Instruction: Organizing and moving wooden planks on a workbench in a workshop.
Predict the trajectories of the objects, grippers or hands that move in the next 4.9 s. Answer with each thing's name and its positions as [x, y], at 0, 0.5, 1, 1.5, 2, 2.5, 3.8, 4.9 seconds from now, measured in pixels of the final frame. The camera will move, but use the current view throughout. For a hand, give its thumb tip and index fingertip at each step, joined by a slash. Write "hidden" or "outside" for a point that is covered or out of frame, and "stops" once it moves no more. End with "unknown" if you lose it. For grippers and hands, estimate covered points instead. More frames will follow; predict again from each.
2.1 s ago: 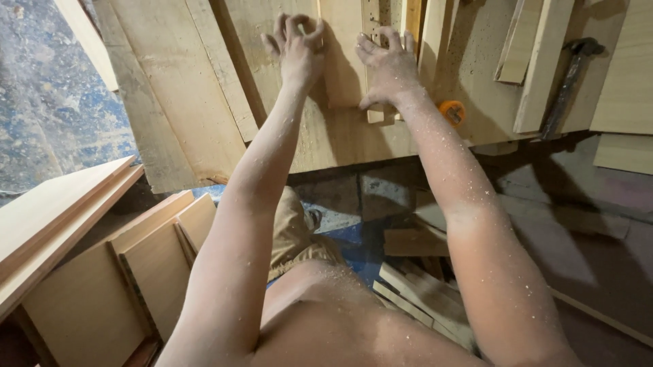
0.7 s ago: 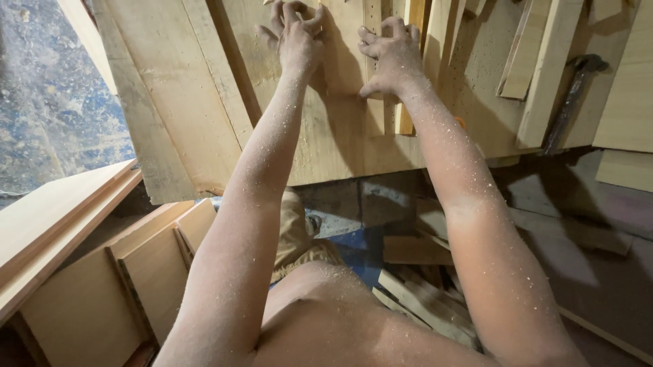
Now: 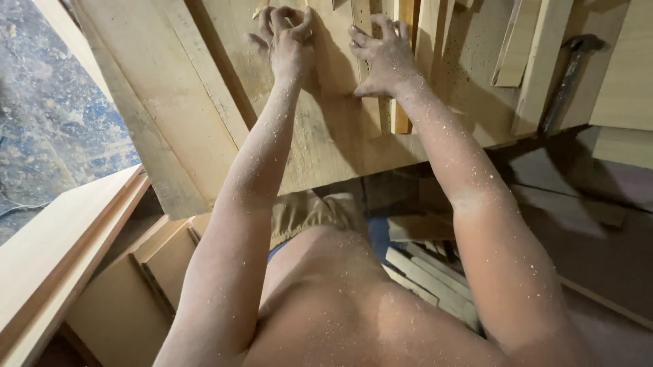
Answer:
light wooden plank with a knot: [334, 49] [333, 40] [335, 38] [330, 30] [325, 20] [322, 11] outside outside
left hand: [298, 46]/[317, 13] [303, 32]/[317, 13] [322, 62]/[318, 18] [331, 84]/[309, 5] [327, 72]/outside [324, 61]/outside [318, 32]/outside [314, 10]/outside
right hand: [351, 96]/[350, 45] [349, 90]/[349, 40] [349, 89]/[350, 34] [347, 84]/[347, 28] [344, 72]/[343, 12] [343, 59]/[343, 1] [340, 39]/outside [333, 14]/outside

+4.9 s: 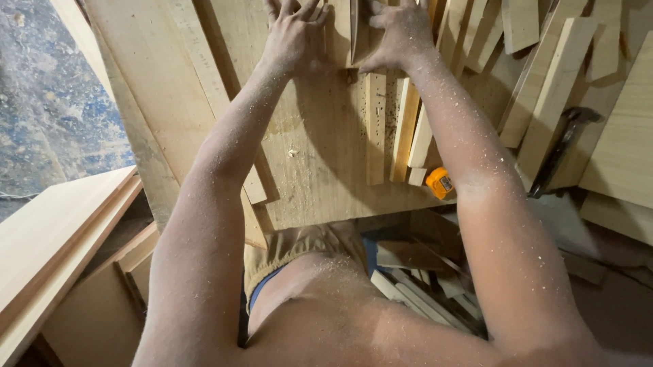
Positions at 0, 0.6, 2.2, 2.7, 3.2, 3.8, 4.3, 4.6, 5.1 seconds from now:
light wooden plank with a knot: [338, 35] [328, 19] outside outside outside [285, 70] [326, 219] [346, 316] [352, 347]
narrow pale wooden strip: hidden [367, 22] hidden hidden hidden [527, 92] [488, 154] stops
left hand: [339, 71]/[328, 5] [323, 35]/outside [299, 3]/outside outside [298, 2]/outside [294, 125]/[272, 117] [310, 291]/[302, 288] [279, 259]/[300, 220] [312, 310]/[324, 310]

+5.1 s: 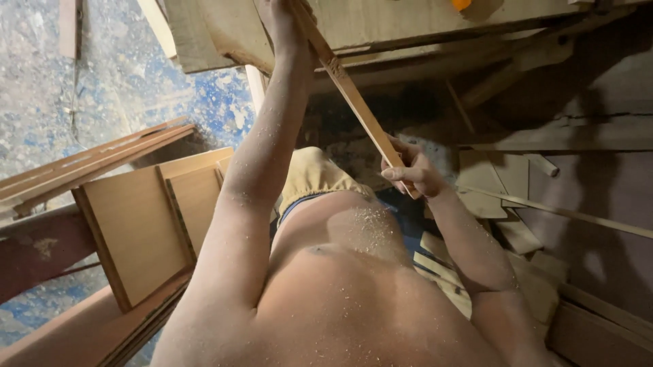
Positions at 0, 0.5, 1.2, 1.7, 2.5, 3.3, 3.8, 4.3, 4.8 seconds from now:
light wooden plank with a knot: [347, 87] [370, 63] [375, 35] [374, 29] [369, 2] outside outside outside outside
left hand: outside/[304, 11] [357, 33]/[337, 7] [375, 6]/outside outside [374, 14]/outside outside outside outside outside
right hand: [386, 172]/[373, 136] [389, 174]/[412, 144] [372, 127]/[395, 104] [369, 113]/[390, 88] [366, 89]/[390, 60] [363, 54]/[383, 20] [360, 41]/[385, 9] [395, 47]/[380, 30] [404, 41]/[396, 32]

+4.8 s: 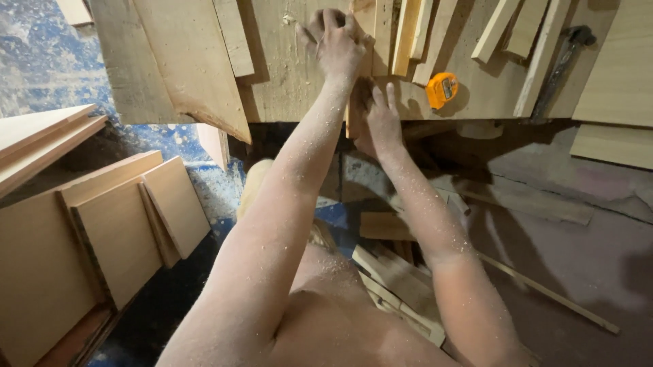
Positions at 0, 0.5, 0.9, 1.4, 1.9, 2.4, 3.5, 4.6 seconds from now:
light wooden plank with a knot: [363, 36] [362, 35] [360, 18] [359, 12] outside outside outside outside
left hand: [366, 40]/[354, 19] [349, 64]/[350, 33] [349, 53]/[350, 26] [348, 47]/[349, 34] [351, 47]/[352, 25] [347, 43]/[353, 17] [347, 34]/[353, 13] [346, 16]/outside
right hand: [380, 115]/[373, 103] [360, 131]/[362, 91] [360, 116]/[366, 93] [364, 106]/[363, 49] [371, 98]/[362, 36] [372, 91]/[364, 28] [373, 80]/[361, 19] [364, 65]/outside

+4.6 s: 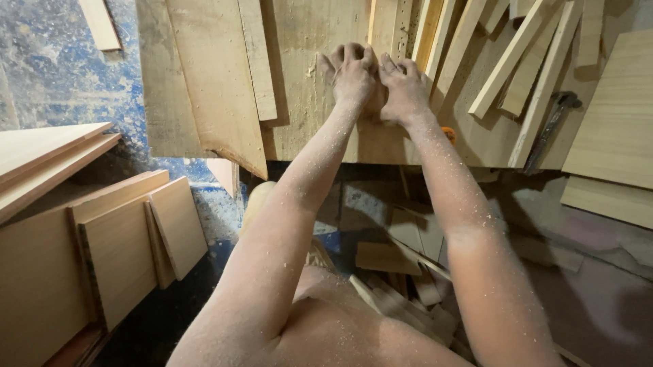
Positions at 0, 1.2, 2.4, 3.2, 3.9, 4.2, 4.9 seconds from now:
light wooden plank with a knot: [384, 33] [383, 59] [377, 228] [370, 191] [372, 162] [374, 155] [375, 138]
left hand: [365, 73]/[373, 54] [370, 131]/[371, 107] [356, 235]/[378, 229] [373, 207]/[361, 188] [375, 171]/[365, 142] [375, 158]/[366, 129] [375, 127]/[368, 99]
right hand: [378, 116]/[381, 59] [367, 168]/[380, 123] [376, 329]/[376, 308] [348, 283]/[379, 267] [353, 249]/[376, 232] [354, 240]/[379, 222] [355, 211]/[382, 195]

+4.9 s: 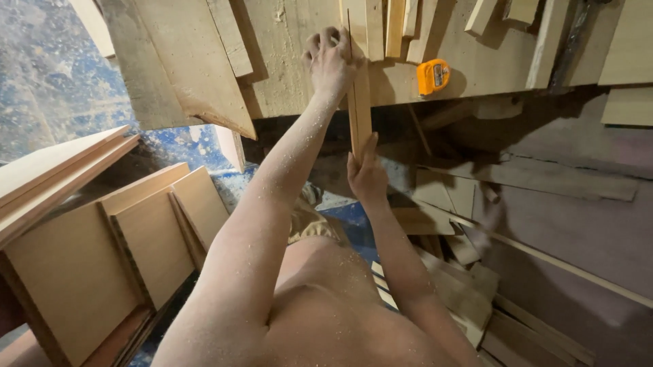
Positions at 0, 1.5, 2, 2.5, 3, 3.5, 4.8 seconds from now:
light wooden plank with a knot: [358, 71] [356, 53] [355, 40] [358, 37] [356, 25] [356, 17] [366, 168]
left hand: [357, 61]/[344, 30] [350, 55]/[345, 38] [341, 52]/[344, 34] [346, 27]/[344, 17] [348, 38]/[343, 11] [346, 27]/[344, 9] [364, 194]/[355, 172]
right hand: [350, 156]/[376, 134] [338, 156]/[363, 99] [383, 104]/[362, 83] [393, 100]/[376, 82] [380, 105]/[374, 89] [387, 91]/[372, 68] [360, 269]/[379, 215]

